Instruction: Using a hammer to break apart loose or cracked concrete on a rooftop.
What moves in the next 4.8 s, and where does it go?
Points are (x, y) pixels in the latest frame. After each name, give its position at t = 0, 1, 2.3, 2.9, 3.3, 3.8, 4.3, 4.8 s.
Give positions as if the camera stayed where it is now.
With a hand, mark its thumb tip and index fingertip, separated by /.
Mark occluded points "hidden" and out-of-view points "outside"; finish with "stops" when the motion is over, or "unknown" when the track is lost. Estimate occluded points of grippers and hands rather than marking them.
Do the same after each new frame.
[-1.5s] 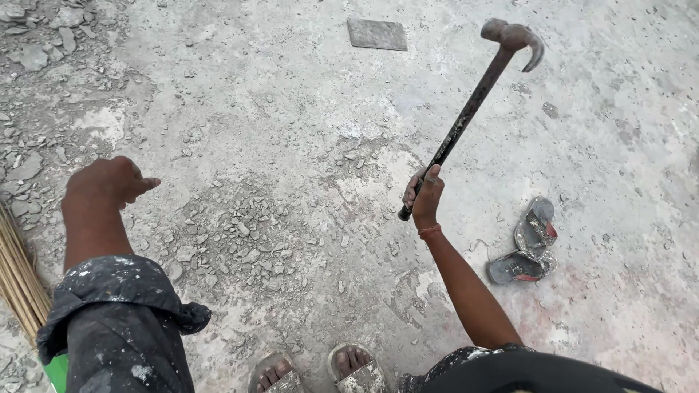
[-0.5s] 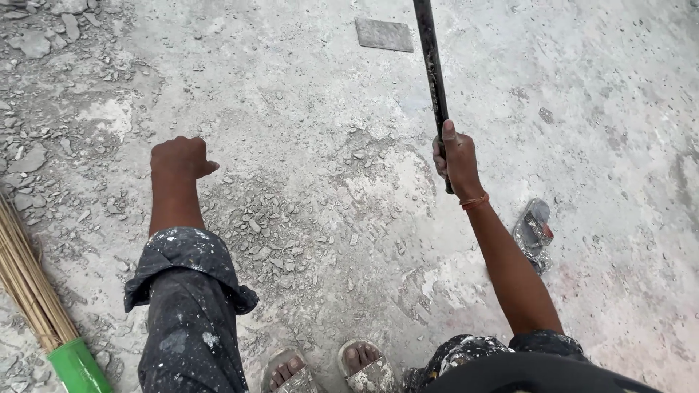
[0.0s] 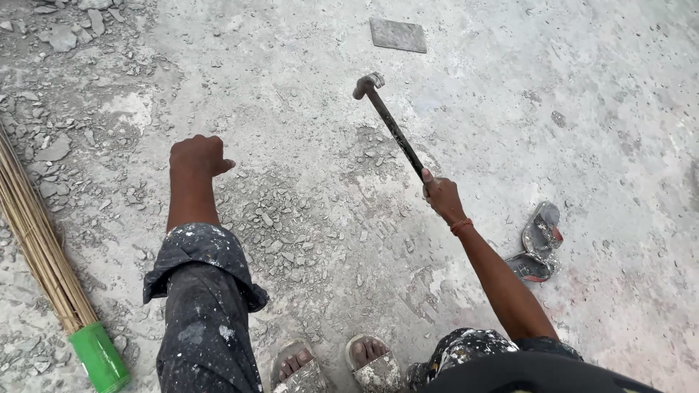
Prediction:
claw hammer with black handle: (398, 134) (440, 74) (362, 173) (364, 176) (499, 4) outside (417, 97) (352, 165)
left hand: (234, 170)/(215, 162) (257, 167)/(237, 158) (251, 166)/(234, 154) (243, 178)/(227, 164) (255, 181)/(241, 169) (246, 186)/(233, 174) stops
right hand: (426, 171)/(426, 200) (424, 145)/(414, 159) (383, 187)/(390, 211) (381, 179)/(386, 208) (480, 59)/(450, 91) (456, 39)/(441, 87) (428, 129)/(419, 160) (375, 182)/(377, 208)

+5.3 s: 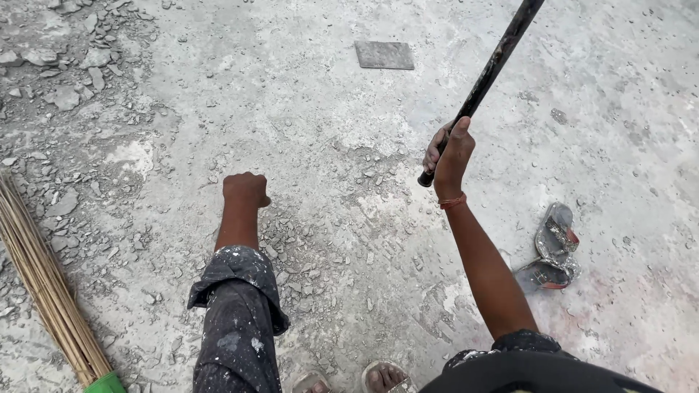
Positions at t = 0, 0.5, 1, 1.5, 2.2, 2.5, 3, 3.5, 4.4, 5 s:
claw hammer with black handle: (498, 60) (527, 45) (451, 92) (386, 154) (431, 106) (493, 100) (561, 86) (506, 63) (400, 158) (398, 169)
left hand: (261, 203)/(253, 193) (253, 203)/(243, 192) (257, 199)/(246, 189) (263, 199)/(249, 187) (244, 199)/(230, 189) (252, 205)/(238, 194) (241, 208)/(228, 197) (245, 202)/(229, 191) (254, 201)/(238, 190) (267, 198)/(251, 185)
right hand: (458, 127)/(436, 149) (507, 102)/(474, 130) (452, 130)/(437, 162) (397, 170)/(398, 199) (442, 145)/(434, 175) (451, 154)/(428, 173) (516, 121)/(483, 141) (491, 108)/(469, 139) (415, 182)/(407, 204) (414, 188)/(411, 213)

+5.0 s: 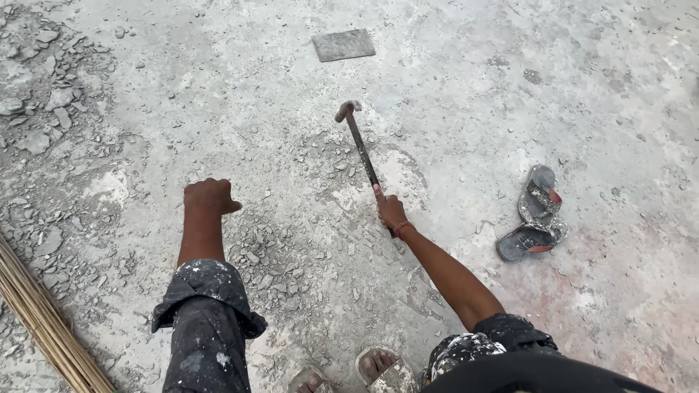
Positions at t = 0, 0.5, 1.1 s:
claw hammer with black handle: (366, 160) (442, 83) (431, 158)
left hand: (241, 208)/(225, 197) (239, 214)/(223, 204) (376, 204)/(361, 219)
right hand: (384, 176)/(386, 202) (418, 148)/(409, 170) (400, 205)/(400, 218)

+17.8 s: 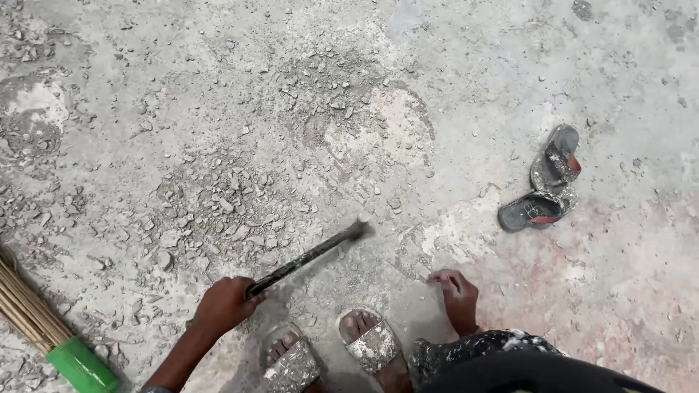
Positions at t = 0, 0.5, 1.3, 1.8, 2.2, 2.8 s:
claw hammer with black handle: (303, 260) (306, 228) (312, 233) (402, 112) (358, 174) (382, 177)
left hand: (267, 295)/(250, 302) (339, 307)/(331, 317) (336, 322)/(315, 329) (340, 318)/(325, 323) (355, 327)/(343, 327) (354, 310)/(341, 313)
right hand: (415, 279)/(412, 278) (319, 260)/(315, 274) (324, 265)/(342, 278) (414, 185)/(414, 214) (380, 203)/(390, 231) (399, 208)/(400, 237)

